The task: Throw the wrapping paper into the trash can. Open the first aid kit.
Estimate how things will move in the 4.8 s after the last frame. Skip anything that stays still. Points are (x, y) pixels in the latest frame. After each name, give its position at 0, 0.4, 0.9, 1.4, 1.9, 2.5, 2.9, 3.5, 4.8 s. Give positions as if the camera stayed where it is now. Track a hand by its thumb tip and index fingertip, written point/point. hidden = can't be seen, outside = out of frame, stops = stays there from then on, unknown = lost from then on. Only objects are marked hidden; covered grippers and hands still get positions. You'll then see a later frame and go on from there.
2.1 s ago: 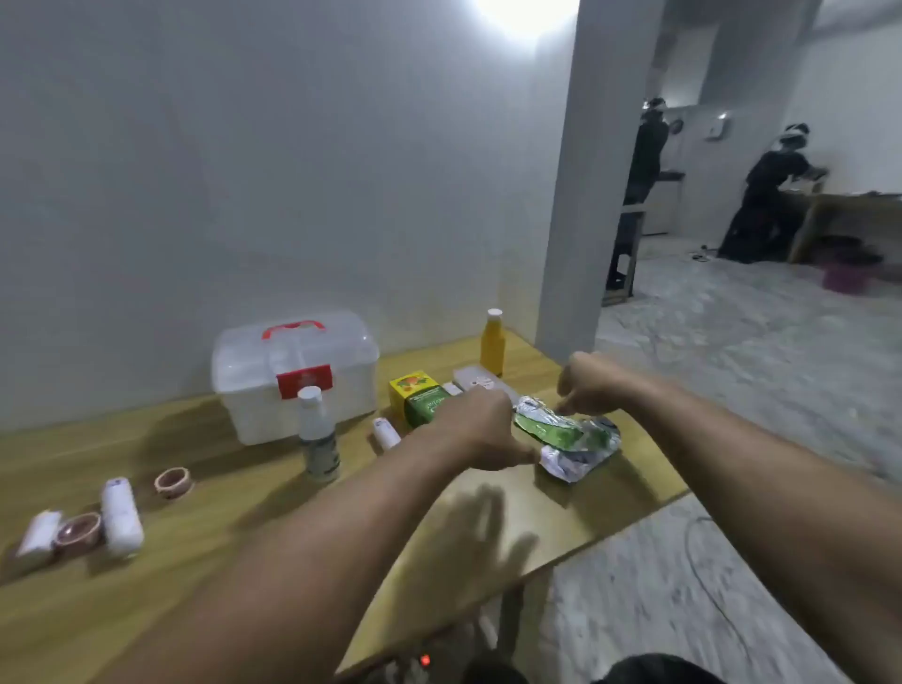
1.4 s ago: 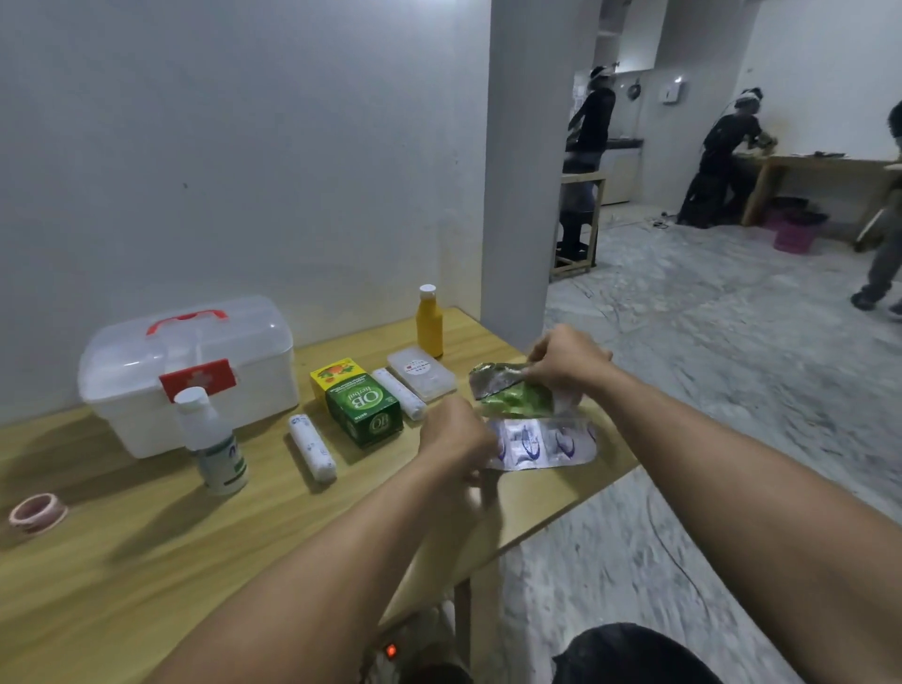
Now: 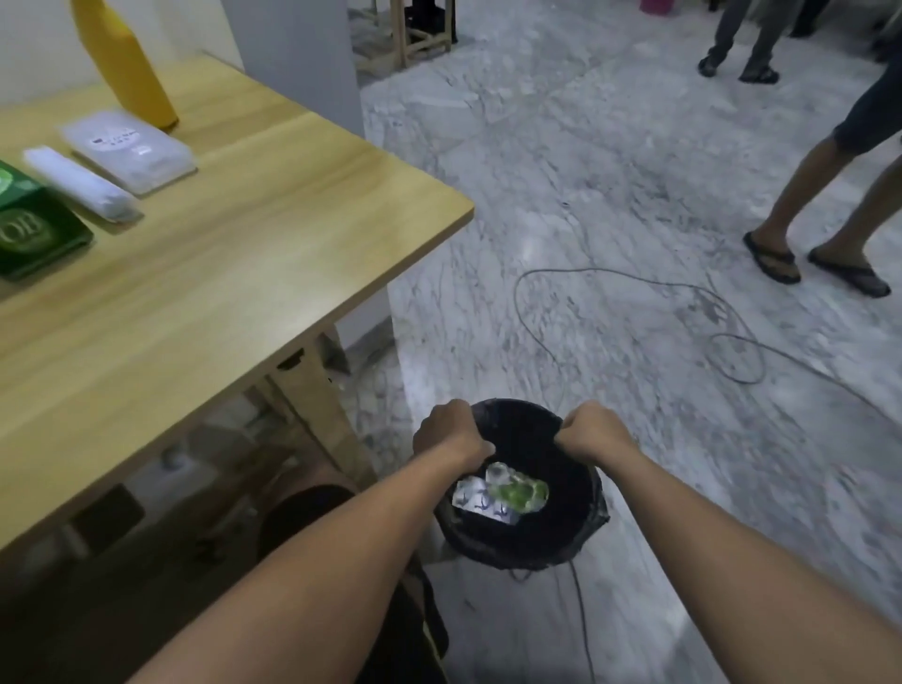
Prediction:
left hand: (492, 446)/(472, 431) (534, 342)/(500, 322) (142, 131)/(152, 101) outside outside outside outside unknown
right hand: (567, 442)/(564, 449) (535, 303)/(538, 293) (275, 65)/(288, 42) outside outside outside outside outside outside

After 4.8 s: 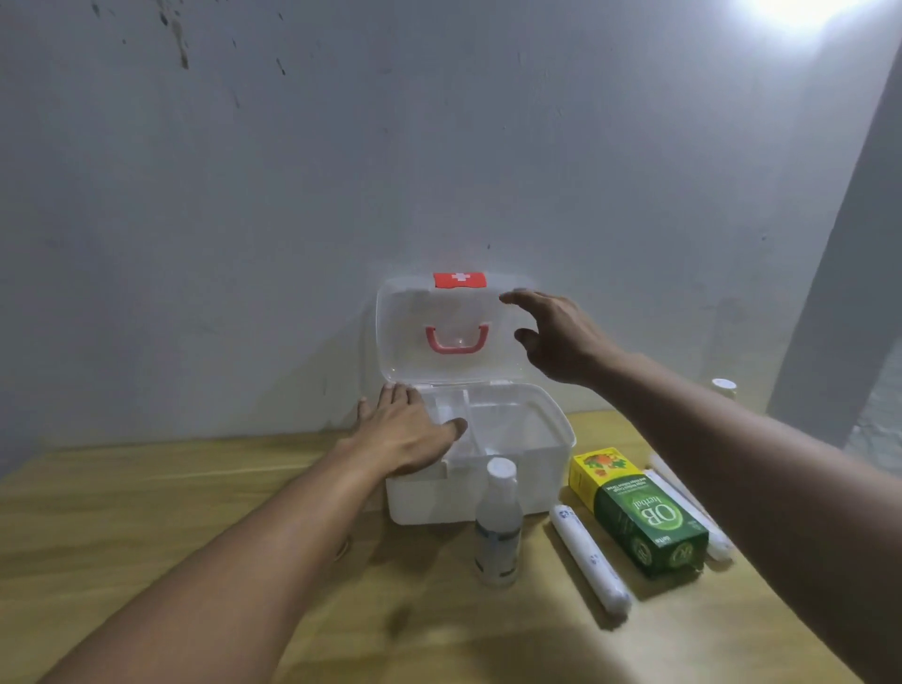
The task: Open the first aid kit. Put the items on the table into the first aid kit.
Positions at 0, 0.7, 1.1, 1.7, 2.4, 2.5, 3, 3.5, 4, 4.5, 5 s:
green and yellow medicine box: (637, 511) (642, 448) (533, 409) (501, 423) (498, 438) stops
flat clear plastic case: (676, 481) (676, 481) (676, 481) (676, 481) (676, 481) (676, 481) (676, 481) (695, 471) (516, 416) (490, 429) (496, 430)
yellow bottle with white cap: (723, 391) (723, 391) (723, 391) (723, 391) (723, 391) (723, 391) (723, 391) (723, 391) (723, 391) (723, 391) (710, 436)
left hand: (462, 416)/(413, 377) (478, 418)/(446, 384) (446, 416)/(426, 377) (443, 418)/(427, 378) (444, 420)/(429, 378) (446, 419)/(429, 378) (479, 415)/(462, 386) (471, 410)/(461, 383) (444, 404)/(439, 384) (462, 405)/(459, 389) (474, 417)/(462, 386)
right hand: (521, 331)/(502, 297) (607, 448)/(630, 421) (526, 417)/(506, 388) (506, 441)/(490, 396) (504, 442)/(498, 415) (518, 406)/(514, 386) (667, 483)/(688, 481) (698, 502)/(718, 478) (539, 406)/(529, 384) (488, 445)/(476, 413) (691, 391)/(684, 384)

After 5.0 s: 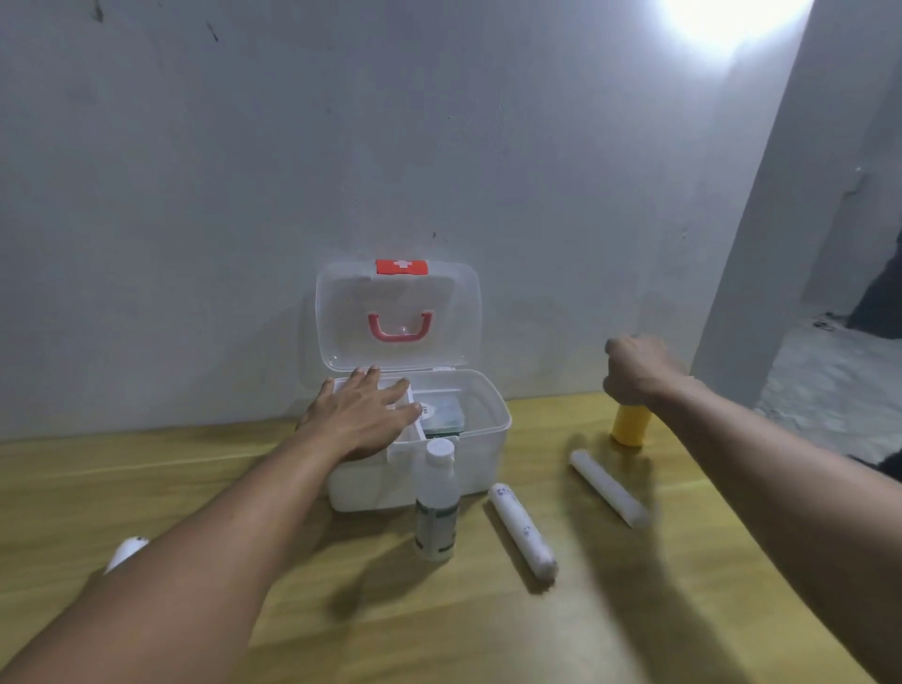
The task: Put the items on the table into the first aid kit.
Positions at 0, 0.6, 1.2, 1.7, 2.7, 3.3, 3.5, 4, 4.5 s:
yellow bottle with white cap: (633, 416) (545, 369) (435, 413) stops
white bottle with label: (437, 501) (437, 501) (437, 501) (437, 501) (481, 400) stops
long white bandage roll with blue print: (523, 532) (523, 532) (523, 532) (523, 532) (523, 532) (523, 532) (523, 532) (581, 493) (535, 386)
long white bandage roll: (609, 488) (609, 488) (609, 488) (609, 488) (609, 488) (609, 488) (609, 488) (609, 488) (553, 393)
left hand: (418, 401)/(407, 372) (417, 401)/(406, 373) (396, 399)/(405, 371) (393, 403)/(405, 370) (398, 398)/(405, 371) stops
right hand: (618, 375)/(613, 369) (560, 316)/(552, 303) (433, 381)/(431, 368) (419, 403)/(427, 394) (473, 366)/(475, 348) (488, 371)/(498, 369) (515, 465)/(530, 469) (551, 464)/(565, 452) (521, 355)/(538, 330)

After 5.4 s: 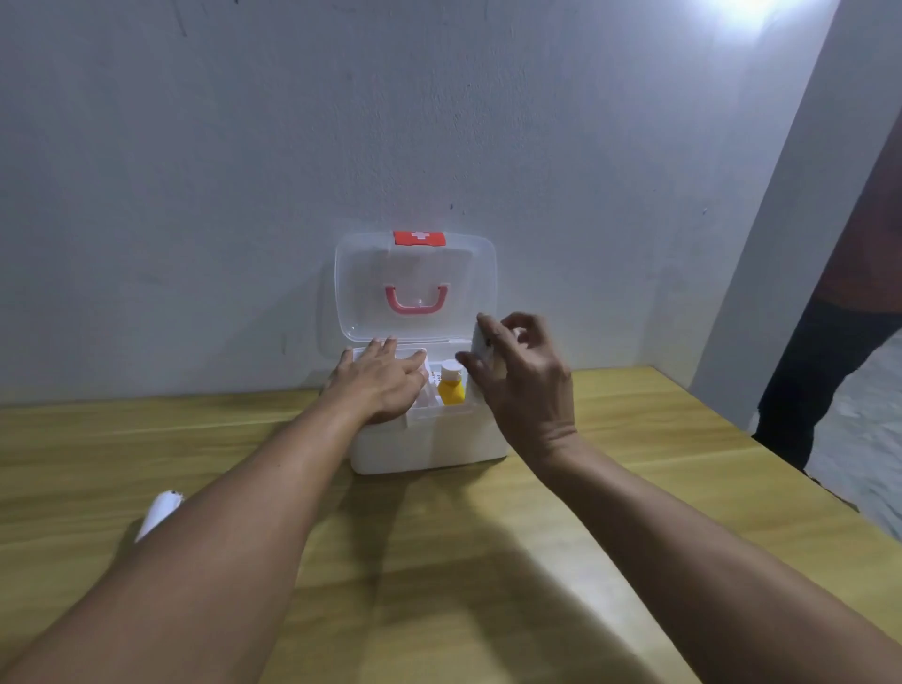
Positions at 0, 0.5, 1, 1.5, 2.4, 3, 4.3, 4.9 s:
long white bandage roll with blue print: (481, 355) (477, 386) hidden hidden hidden hidden hidden hidden
red and white tape roll: hidden hidden (197, 526) (197, 526) hidden hidden (355, 376) (363, 383)
red and white tape roll: hidden hidden (287, 490) (287, 490) (287, 490) (321, 385) (386, 392) (386, 392)
left hand: (423, 363)/(422, 343) (419, 363)/(421, 343) (306, 368)/(313, 356) (221, 491)/(209, 477) (278, 470)/(309, 450) (327, 394)/(326, 378) (366, 396)/(365, 369) (367, 383)/(372, 370)
right hand: (464, 352)/(485, 327) (492, 384)/(481, 371) (440, 387)/(443, 345) (443, 388)/(446, 343) stops

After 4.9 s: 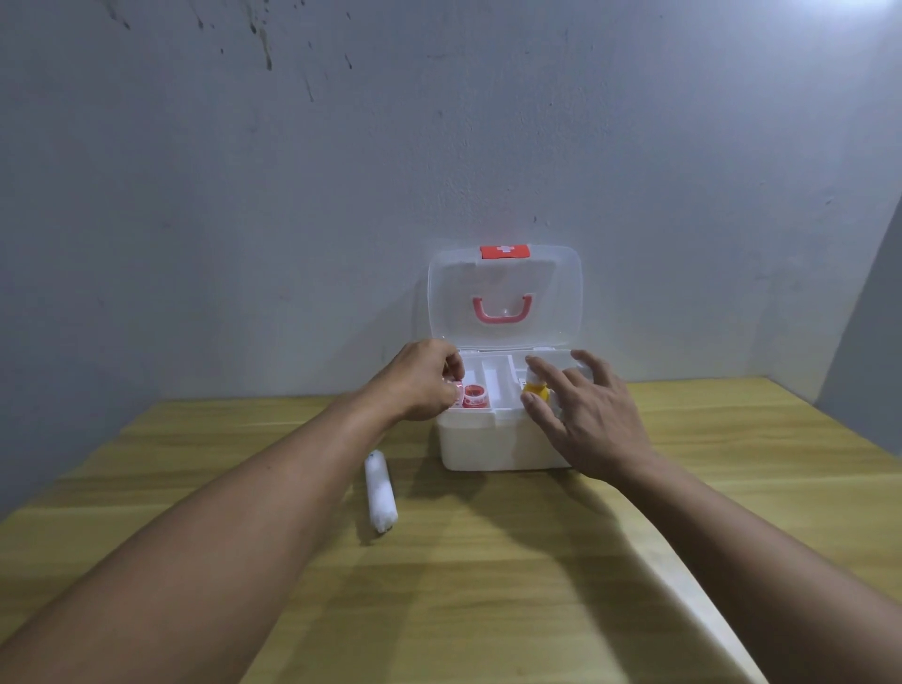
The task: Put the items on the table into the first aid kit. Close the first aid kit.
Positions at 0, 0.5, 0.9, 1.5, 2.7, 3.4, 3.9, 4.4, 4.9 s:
translucent first aid kit with red latch: (509, 367) (509, 367) (509, 367) (509, 367) (509, 367) (509, 367) (510, 368) (519, 378) (516, 406)
medium white bandage roll: (381, 491) (381, 491) (381, 491) (381, 491) (458, 333) (482, 364) (498, 383) (498, 383) hidden
short white bandage roll: (288, 505) (288, 505) (288, 505) (288, 505) (433, 362) (455, 366) (469, 369) (469, 369) hidden
left hand: (456, 387)/(461, 375) (461, 393)/(468, 363) (470, 384)/(466, 372) (341, 428)/(340, 430) (465, 344)/(448, 340) (496, 324)/(466, 348) (456, 293)/(445, 256) (454, 302)/(449, 280) (491, 406)/(478, 349)
right hand: (528, 390)/(534, 355) (529, 390)/(534, 355) (529, 390)/(534, 354) (525, 393)/(532, 358) (528, 391)/(534, 357) (531, 390)/(537, 359) (529, 391)/(535, 358) (549, 331)/(537, 279) (547, 411)/(543, 396)

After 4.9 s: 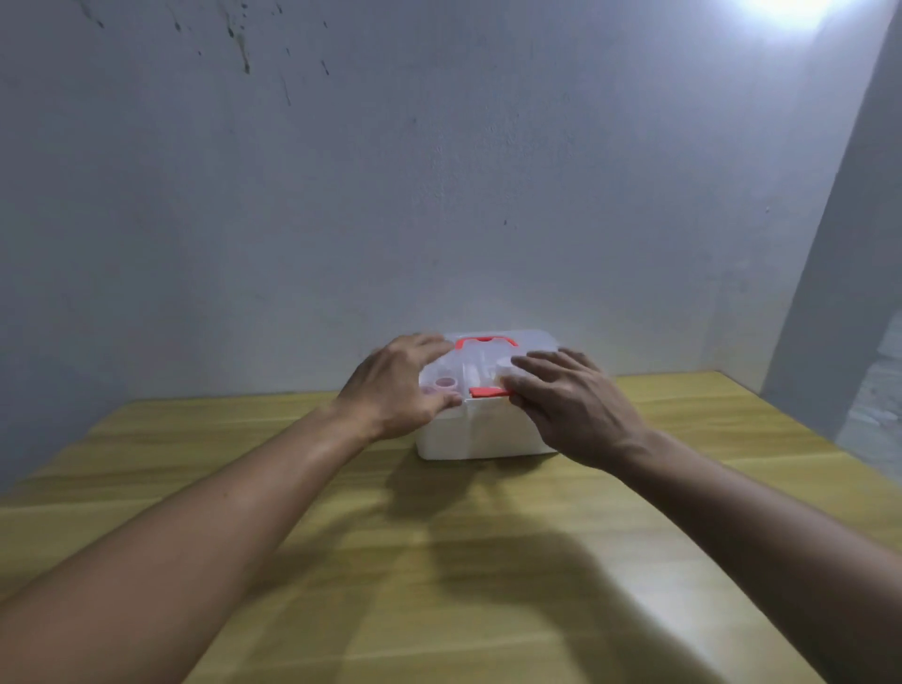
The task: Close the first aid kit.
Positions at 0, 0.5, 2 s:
translucent first aid kit with red latch: (486, 395) (490, 397) (484, 372)
left hand: (463, 395)/(451, 342) (493, 410)/(473, 360) (476, 386)/(463, 332)
right hand: (515, 399)/(512, 386) (513, 410)/(517, 359) (506, 384)/(504, 340)

